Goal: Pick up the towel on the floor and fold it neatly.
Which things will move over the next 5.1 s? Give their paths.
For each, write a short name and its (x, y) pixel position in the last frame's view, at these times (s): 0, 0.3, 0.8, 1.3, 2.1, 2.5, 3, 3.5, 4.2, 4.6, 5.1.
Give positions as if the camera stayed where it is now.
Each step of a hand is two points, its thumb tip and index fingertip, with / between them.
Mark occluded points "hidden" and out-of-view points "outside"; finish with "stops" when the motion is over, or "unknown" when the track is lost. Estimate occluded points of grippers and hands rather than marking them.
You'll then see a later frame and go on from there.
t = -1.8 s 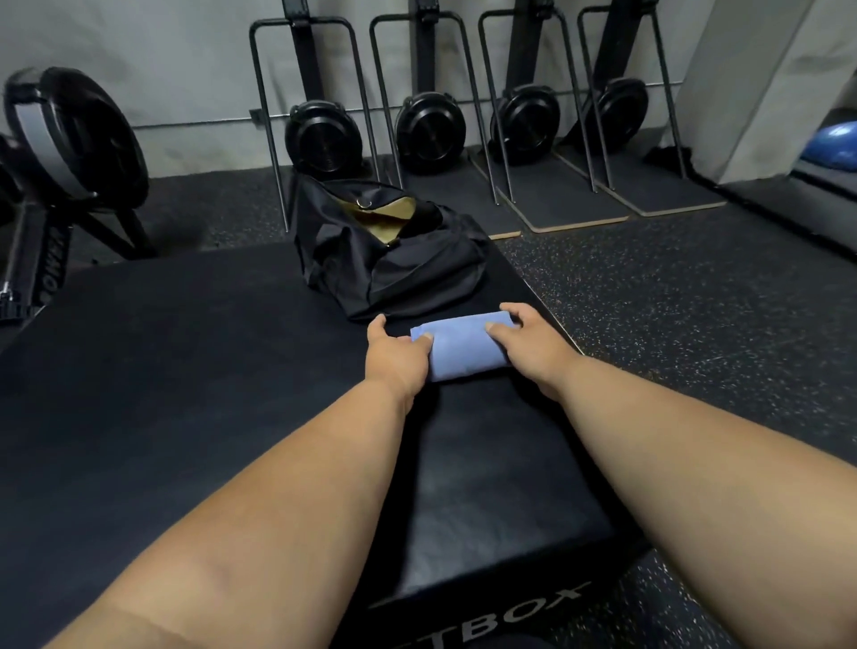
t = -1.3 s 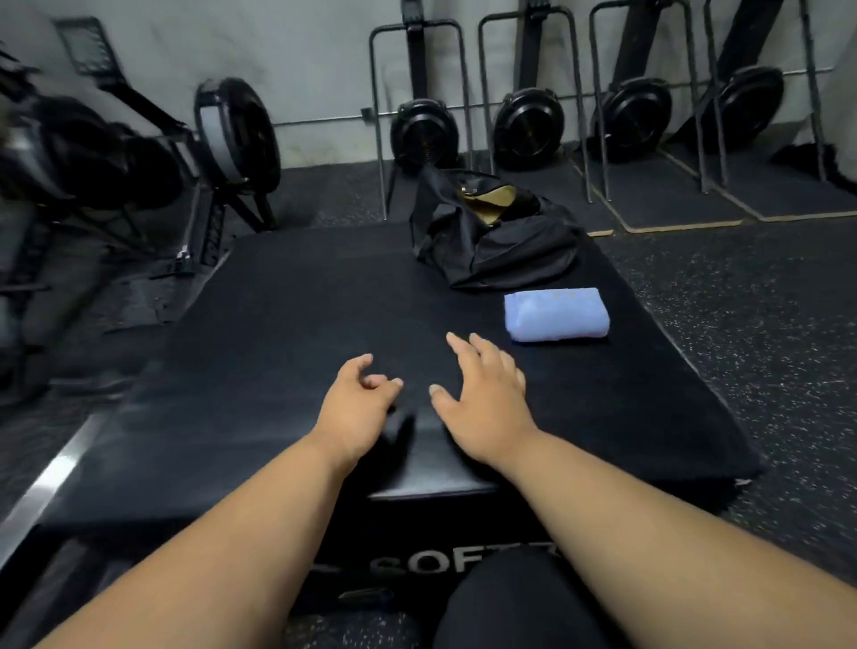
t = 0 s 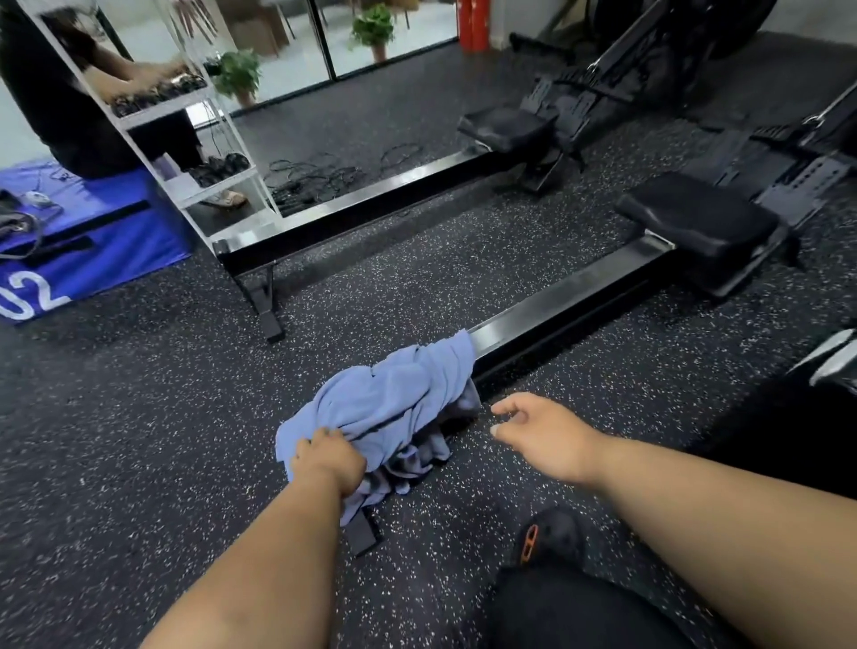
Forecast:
blue towel with printed lettering: (375, 401) (386, 397) hidden hidden hidden hidden hidden hidden hidden outside outside
left hand: (343, 452)/(341, 446) (372, 431)/(381, 406) unknown
right hand: (497, 426)/(494, 410) (515, 426)/(510, 400) outside unknown

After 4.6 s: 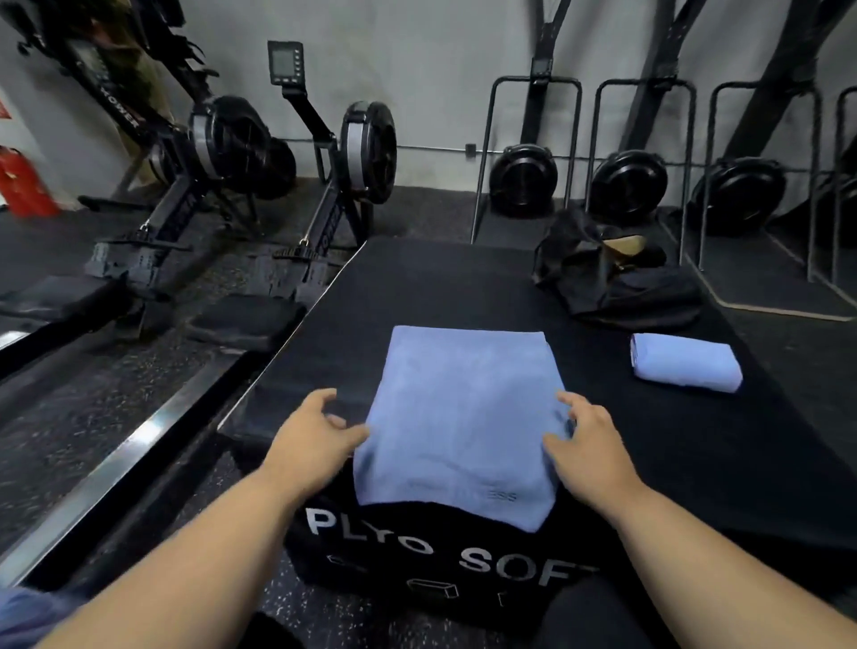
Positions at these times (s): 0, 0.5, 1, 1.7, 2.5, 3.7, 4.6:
blue towel with printed lettering: (462, 418) (470, 424) (500, 424) (498, 420) (496, 430) (488, 442) (494, 467)
left hand: (373, 426)/(337, 394) (375, 471)/(330, 419) (411, 440)/(377, 405) (413, 476)/(381, 465) (395, 461)/(382, 457) (383, 473)/(375, 461) (375, 478)/(368, 466)
right hand: (550, 439)/(555, 399) (562, 456)/(558, 414) (601, 440)/(603, 404) (582, 447)/(578, 398) (588, 457)/(603, 462) (576, 471)/(574, 460) (590, 520)/(615, 549)

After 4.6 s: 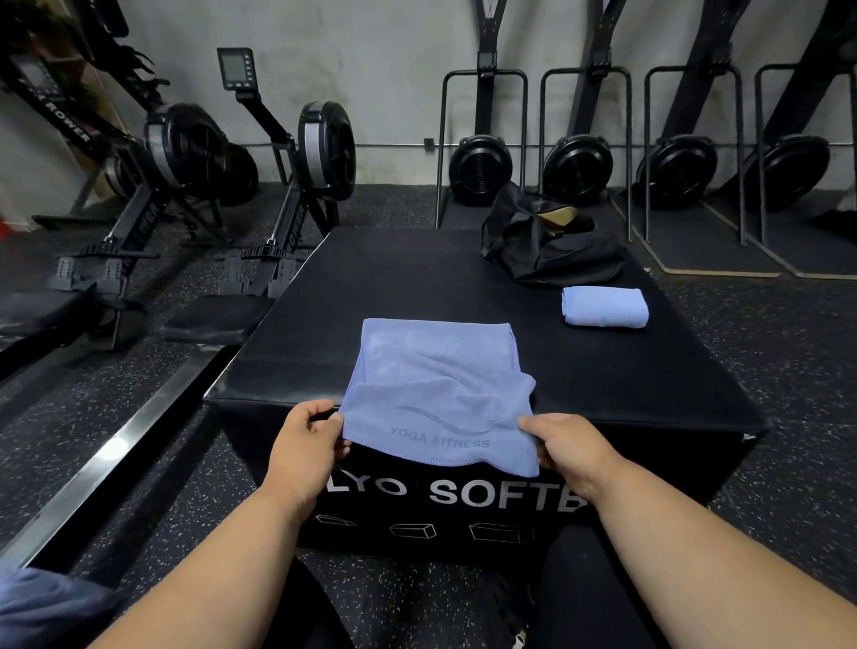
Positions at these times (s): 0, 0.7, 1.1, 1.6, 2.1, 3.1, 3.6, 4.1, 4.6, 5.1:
blue towel with printed lettering: (439, 392) (436, 391) (438, 389) (437, 388) (440, 389) (442, 392) (444, 390) (455, 385) (450, 387) (446, 387)
left hand: (342, 411)/(337, 404) (334, 415)/(330, 409) (373, 449)/(352, 434) (393, 475)/(355, 440) (367, 444)/(345, 430) (352, 434)/(340, 419) (357, 390)/(343, 385) (424, 388)/(411, 378) (428, 403)/(409, 383) (427, 419)/(402, 380)
right hand: (519, 426)/(533, 439) (514, 427)/(526, 434) (504, 408)/(524, 435) (506, 398)/(519, 427) (512, 392)/(527, 424) (522, 394)/(547, 429) (520, 393)/(546, 421) (442, 414)/(440, 411) (432, 420)/(443, 428) (433, 408)/(429, 422)

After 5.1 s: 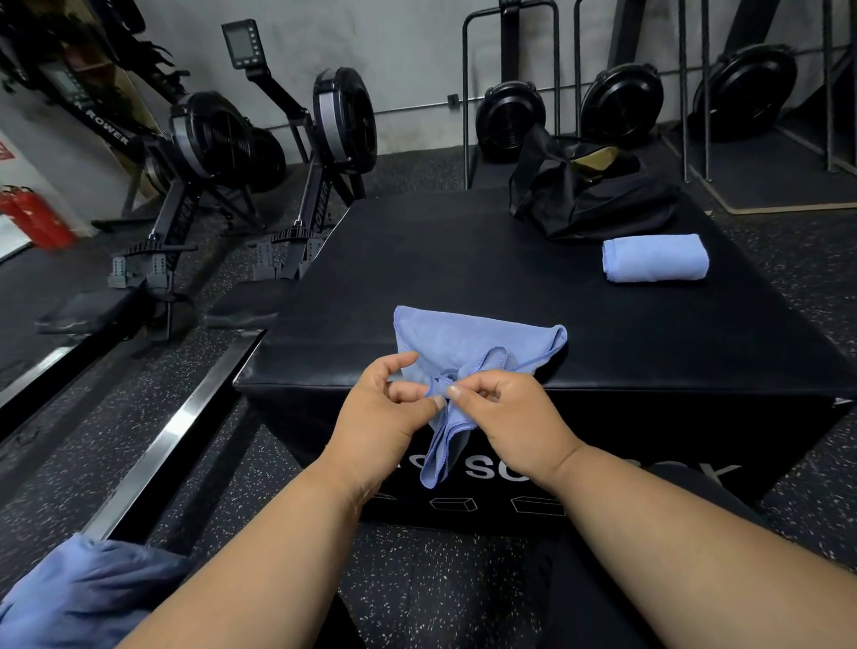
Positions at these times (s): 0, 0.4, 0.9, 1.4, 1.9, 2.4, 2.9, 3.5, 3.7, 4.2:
blue towel with printed lettering: (466, 363) (464, 363) (458, 362) (410, 361) (422, 464) (388, 346) (400, 283) (379, 157) (415, 297) (423, 370)
left hand: (446, 399)/(418, 358) (451, 403)/(409, 350) (412, 390)/(395, 364) (268, 366)/(251, 350) (252, 374)/(230, 366) (201, 260)/(188, 251) (249, 205)/(244, 198) (248, 147)/(245, 138) (320, 346)/(319, 335) (381, 398)/(366, 364)
right hand: (453, 386)/(449, 401) (471, 405)/(440, 391) (467, 405)/(432, 388) (531, 345)/(519, 331) (563, 353)/(555, 332) (517, 226)/(498, 204) (508, 179)/(502, 171) (496, 108)/(494, 84) (509, 324)/(504, 309) (457, 385)/(460, 360)

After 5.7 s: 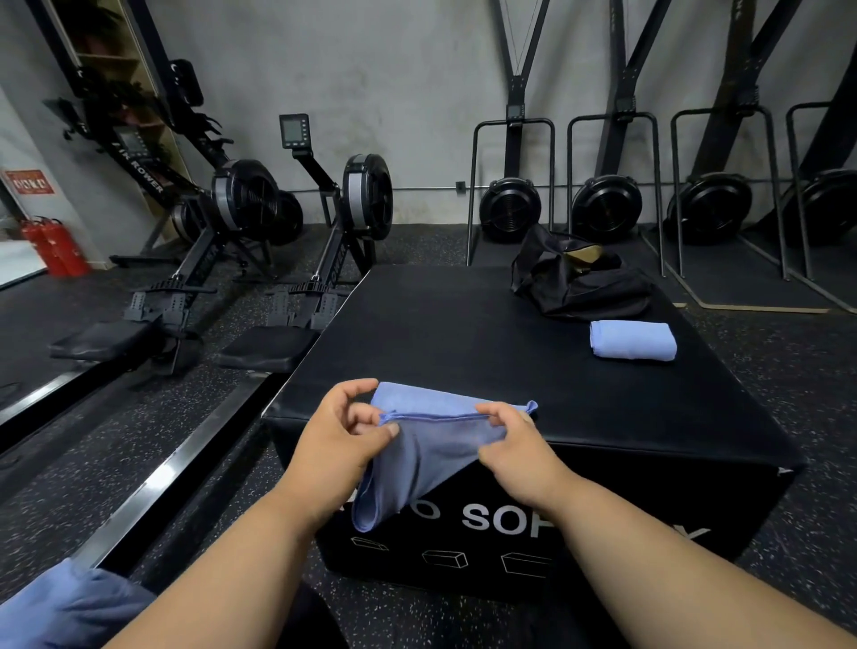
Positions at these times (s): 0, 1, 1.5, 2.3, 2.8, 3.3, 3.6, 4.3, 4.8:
blue towel with printed lettering: (422, 439) (370, 440) (377, 427) (375, 417) (399, 414) (462, 380) (464, 403) stops
left hand: (394, 425)/(379, 384) (337, 355)/(347, 306) (346, 322)/(378, 271) (330, 307)/(372, 260) (325, 330)/(334, 289) (364, 332)/(363, 310) (391, 373)/(382, 362) (389, 379)/(389, 371) (384, 368)/(378, 362)
right hand: (487, 452)/(473, 411) (483, 470)/(460, 441) (439, 478)/(423, 440) (436, 444)/(405, 450) (488, 426)/(490, 392) (568, 367)/(555, 329) (549, 373)/(553, 354) (538, 354)/(533, 340) (535, 356)/(543, 342)

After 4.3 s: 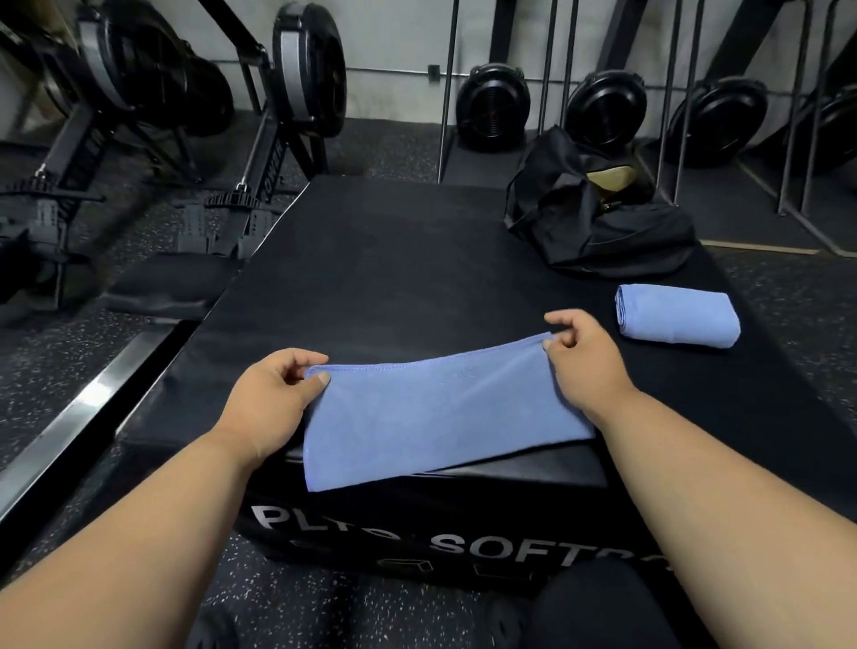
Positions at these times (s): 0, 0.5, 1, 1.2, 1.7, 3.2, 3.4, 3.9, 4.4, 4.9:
blue towel with printed lettering: (442, 411) (438, 409) (442, 415) (437, 417) (425, 386) (390, 389) (388, 388) (375, 385) stops
left hand: (326, 375)/(326, 363) (316, 362)/(309, 348) (324, 437)/(322, 390) (327, 417)/(313, 369) (344, 402)/(330, 356) (328, 510)/(350, 435) (320, 495)/(345, 435) (331, 438)/(334, 452) (346, 414)/(331, 405) (339, 407)/(301, 452)
right hand: (552, 339)/(547, 318) (550, 346)/(562, 322) (564, 435)/(553, 387) (546, 420)/(551, 370) (545, 369)/(518, 342) (430, 499)/(411, 453) (445, 491)/(410, 448) (441, 433)/(431, 443) (433, 403)/(452, 440) (439, 405)/(463, 447)

